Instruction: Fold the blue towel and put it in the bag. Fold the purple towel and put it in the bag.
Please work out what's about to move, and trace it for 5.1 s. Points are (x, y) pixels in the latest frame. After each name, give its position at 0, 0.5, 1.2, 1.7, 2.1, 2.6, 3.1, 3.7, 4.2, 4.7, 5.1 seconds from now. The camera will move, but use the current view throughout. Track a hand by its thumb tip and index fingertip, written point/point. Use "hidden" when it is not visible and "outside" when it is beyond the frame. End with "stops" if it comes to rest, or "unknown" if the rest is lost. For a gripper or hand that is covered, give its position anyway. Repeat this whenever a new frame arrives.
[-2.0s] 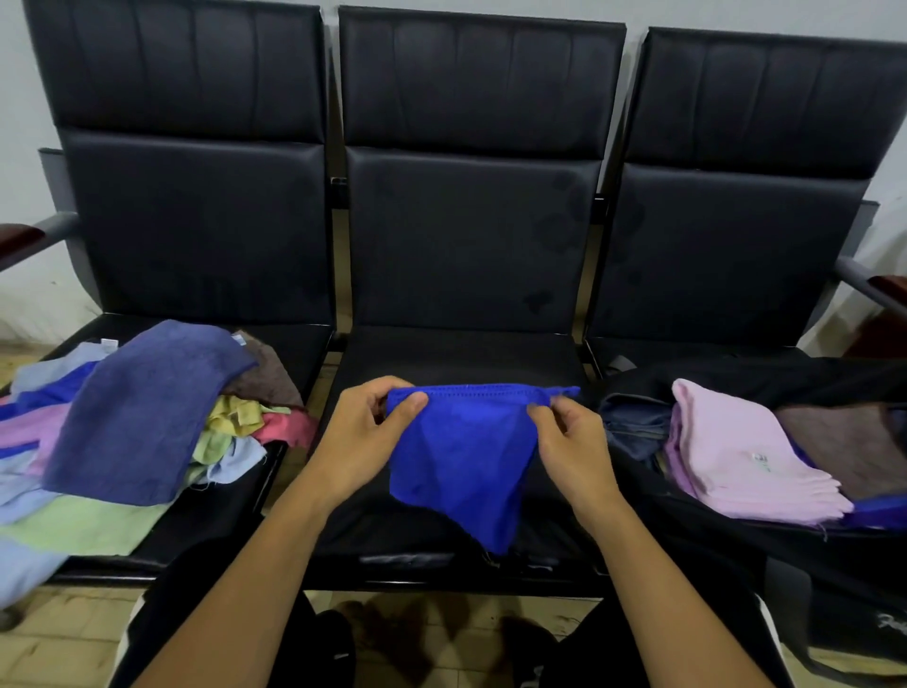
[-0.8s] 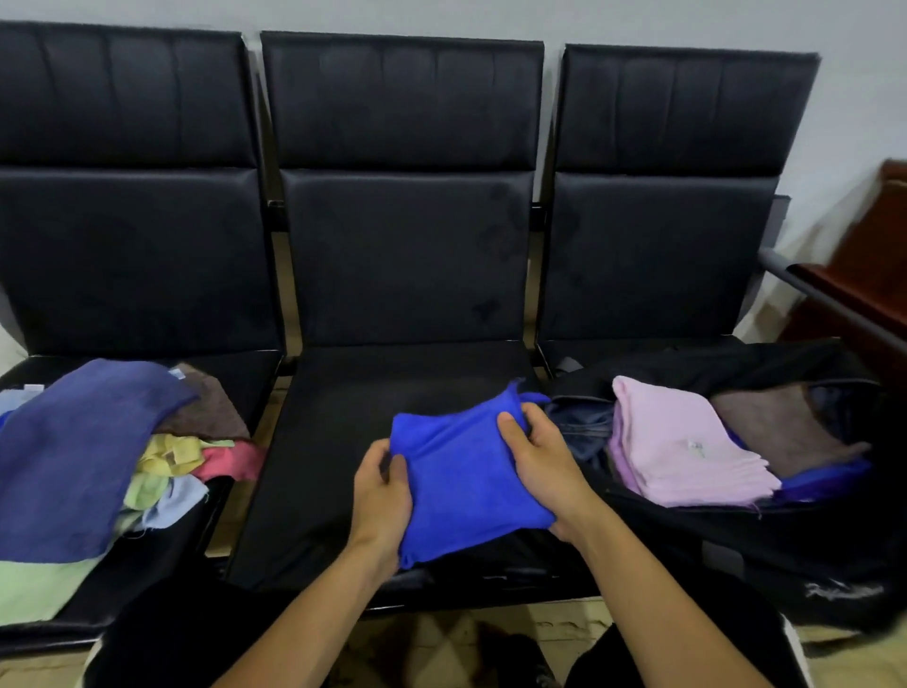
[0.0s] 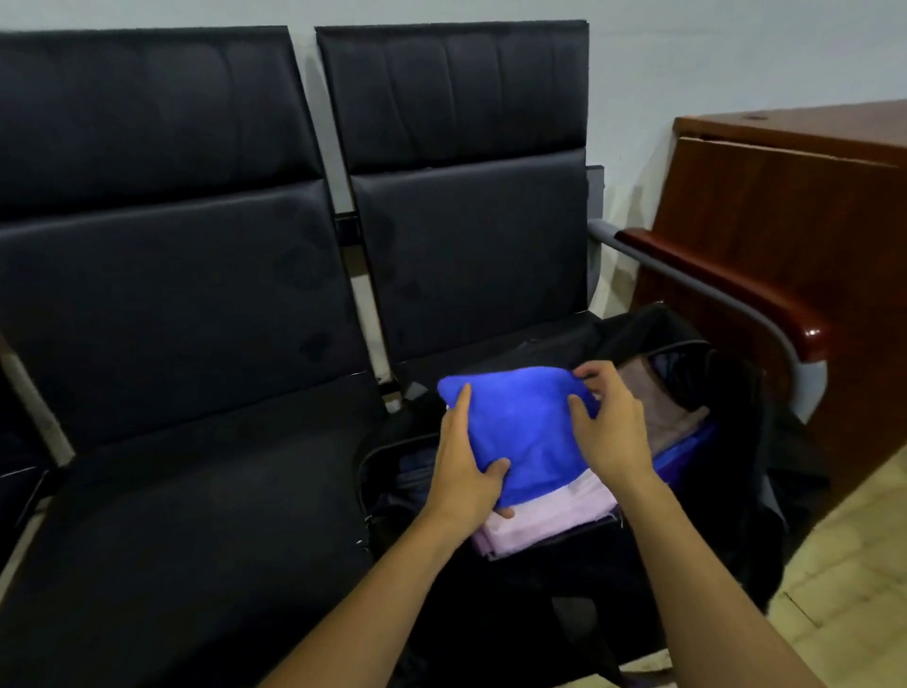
bright blue towel: (522, 428) (522, 453) (550, 440) stops
purple towel: outside outside outside outside outside outside outside outside (7, 530) outside outside
left hand: (503, 465)/(472, 390) (507, 482)/(473, 414) (142, 580)/(154, 586) outside outside outside outside outside/(5, 679) outside outside outside
right hand: (574, 403)/(576, 379) (579, 451)/(572, 425) (162, 557)/(141, 573) outside outside outside outside (334, 541)/(348, 573) (316, 467)/(288, 433) outside (261, 622)/(281, 625)

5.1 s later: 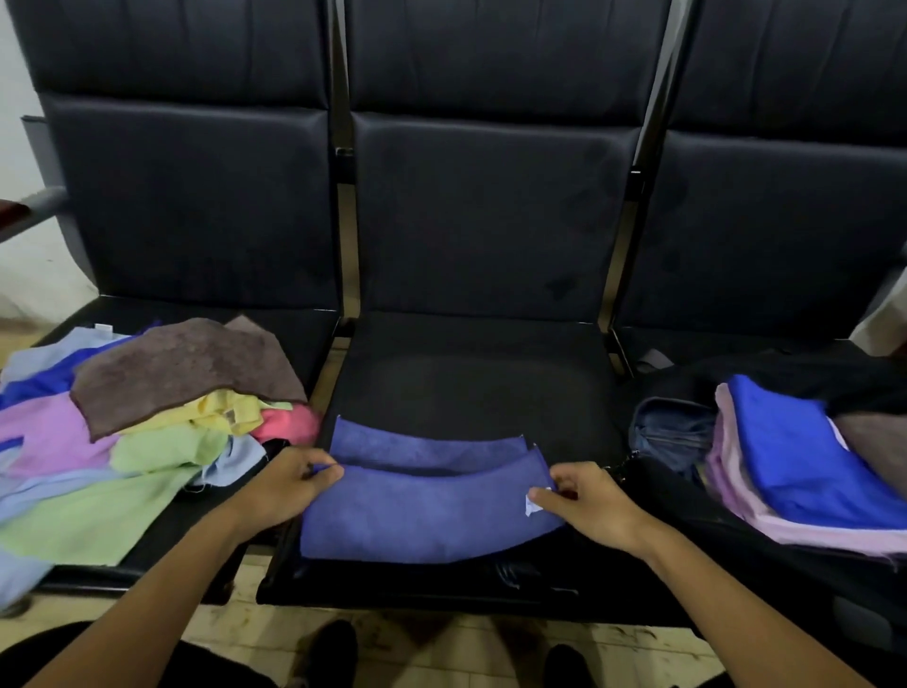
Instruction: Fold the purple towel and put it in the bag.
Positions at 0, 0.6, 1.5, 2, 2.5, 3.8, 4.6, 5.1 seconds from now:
purple towel: (425, 499) (426, 485) (427, 480) (451, 437) (478, 442) (474, 475) (482, 477) (481, 467)
left hand: (334, 471)/(330, 489) (348, 424)/(345, 434) (351, 432)/(351, 431) (354, 398)/(350, 394) (358, 390)/(355, 385) (483, 419)/(490, 409) (489, 422)/(494, 419) (494, 421)/(492, 411)
right hand: (528, 493)/(537, 503) (518, 463)/(530, 471) (513, 452)/(512, 437) (558, 397)/(555, 390) (623, 384)/(618, 383) (491, 449)/(487, 404) (514, 428)/(502, 414) (493, 438)/(511, 404)

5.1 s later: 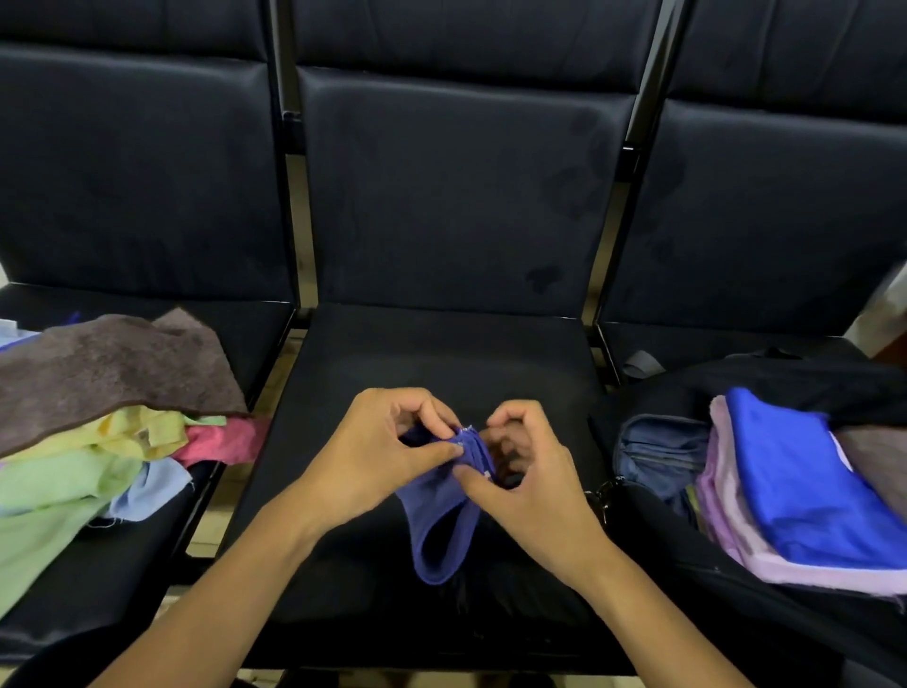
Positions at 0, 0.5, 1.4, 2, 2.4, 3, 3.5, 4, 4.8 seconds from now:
purple towel: (442, 504) (470, 425) (478, 435) (471, 441) (473, 433) (460, 406) (509, 432) (704, 446) (768, 438)
left hand: (457, 453)/(454, 443) (454, 387)/(403, 344) (468, 417)/(457, 398) (443, 394)/(437, 418) (420, 380)/(436, 410) (418, 372)/(445, 369) (513, 451)/(516, 403) (718, 378)/(699, 386) (829, 479)/(790, 414)
right hand: (456, 473)/(478, 432) (505, 419)/(489, 408) (528, 418)/(515, 420) (496, 419)/(502, 430) (560, 392)/(511, 437) (523, 419)/(504, 425) (567, 437)/(557, 404) (794, 454)/(791, 445) (796, 462)/(800, 441)

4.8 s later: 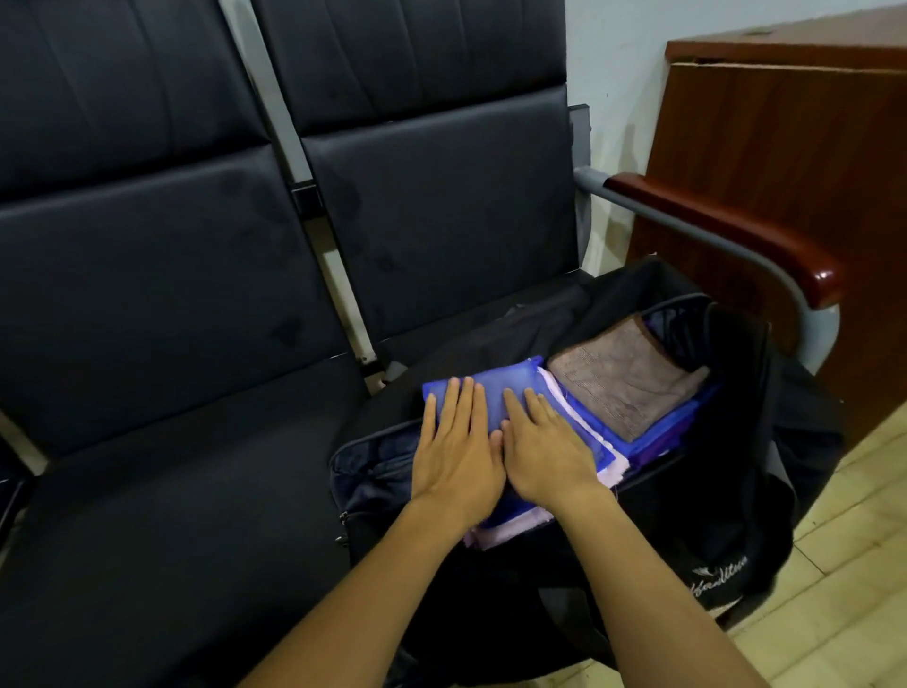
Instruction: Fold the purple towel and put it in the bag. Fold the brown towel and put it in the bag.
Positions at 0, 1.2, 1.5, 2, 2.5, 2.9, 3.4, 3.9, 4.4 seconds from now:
purple towel: (496, 397) (519, 417) stops
brown towel: outside outside outside outside outside outside outside outside (15, 598)
left hand: (497, 427)/(475, 377) outside outside outside outside outside outside outside outside/(3, 670)
right hand: (491, 418)/(510, 391) outside outside outside outside outside (95, 561)/(145, 596) (234, 567)/(239, 595) (265, 547)/(271, 546)

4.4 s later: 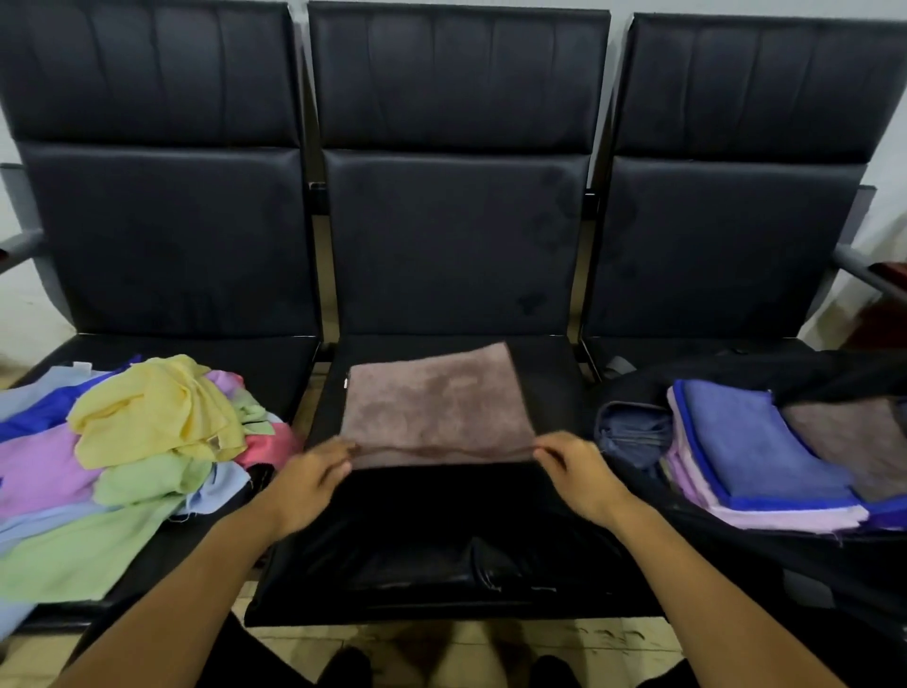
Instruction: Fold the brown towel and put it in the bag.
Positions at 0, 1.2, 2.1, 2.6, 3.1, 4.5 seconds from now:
brown towel: (435, 409) (437, 534) (442, 531) (446, 487) (464, 484) (465, 508)
left hand: (347, 467)/(357, 454) (352, 452)/(352, 446) (378, 441)/(370, 437) (377, 399)/(370, 390) (391, 419)/(386, 403) (395, 489)/(401, 462)
right hand: (538, 452)/(533, 454) (506, 478)/(507, 465) (508, 443)/(510, 438) (528, 420)/(527, 413) (509, 424)/(538, 438) (549, 526)/(545, 513)

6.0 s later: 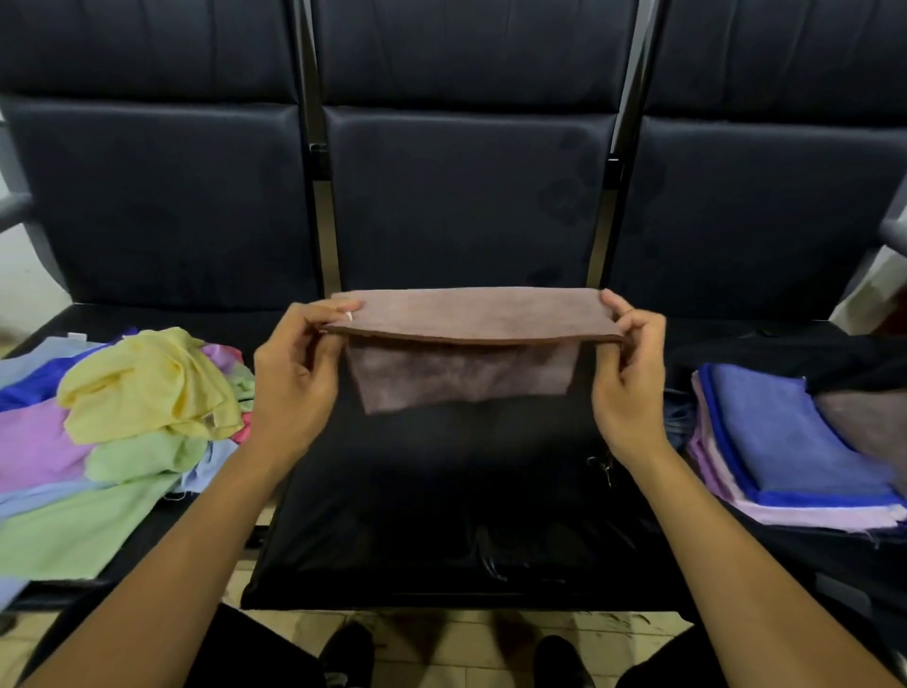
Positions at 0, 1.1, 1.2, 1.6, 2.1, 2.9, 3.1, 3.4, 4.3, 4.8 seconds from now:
brown towel: (468, 340) (442, 479) (443, 476) (438, 469) (441, 472) (467, 468) (480, 497) (487, 515) (551, 536) (498, 436)
left hand: (333, 335)/(349, 314) (359, 459)/(362, 458) (359, 451)/(362, 452) (353, 433)/(349, 438) (365, 457)/(368, 451) (337, 435)/(331, 445) (344, 456)/(347, 457) (371, 491)/(378, 486) (490, 553)/(502, 529) (374, 433)/(379, 426)
right hand: (597, 336)/(604, 331) (530, 453)/(540, 467) (532, 439)/(540, 453) (521, 428)/(525, 430) (505, 439)/(514, 441) (555, 446)/(575, 447) (570, 457)/(578, 452) (573, 442)/(558, 451) (572, 409)/(591, 411) (627, 406)/(616, 401)

